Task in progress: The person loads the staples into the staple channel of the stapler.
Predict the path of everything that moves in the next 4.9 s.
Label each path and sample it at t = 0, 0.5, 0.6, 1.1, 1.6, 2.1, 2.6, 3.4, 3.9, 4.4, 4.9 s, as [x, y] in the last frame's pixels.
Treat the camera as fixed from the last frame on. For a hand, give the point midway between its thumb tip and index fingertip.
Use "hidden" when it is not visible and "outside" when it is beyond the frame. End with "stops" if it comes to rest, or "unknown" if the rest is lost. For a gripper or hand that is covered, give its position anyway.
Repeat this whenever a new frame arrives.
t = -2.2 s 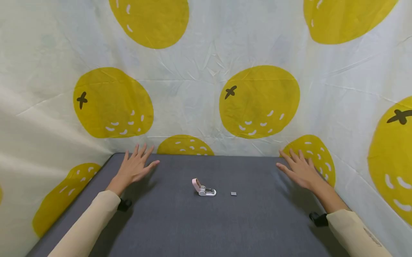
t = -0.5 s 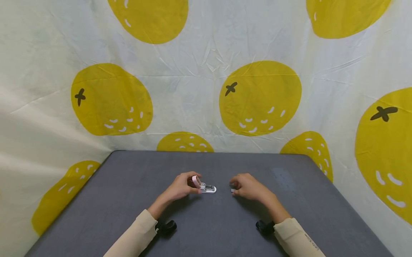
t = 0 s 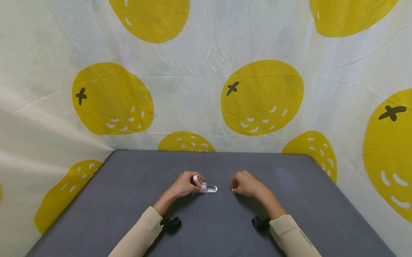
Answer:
short silver strip of staples: [233, 190] [227, 186] [225, 185] [216, 184] [210, 186] stops
right hand: [237, 191] [232, 188] [230, 187] [221, 184] [214, 185] stops

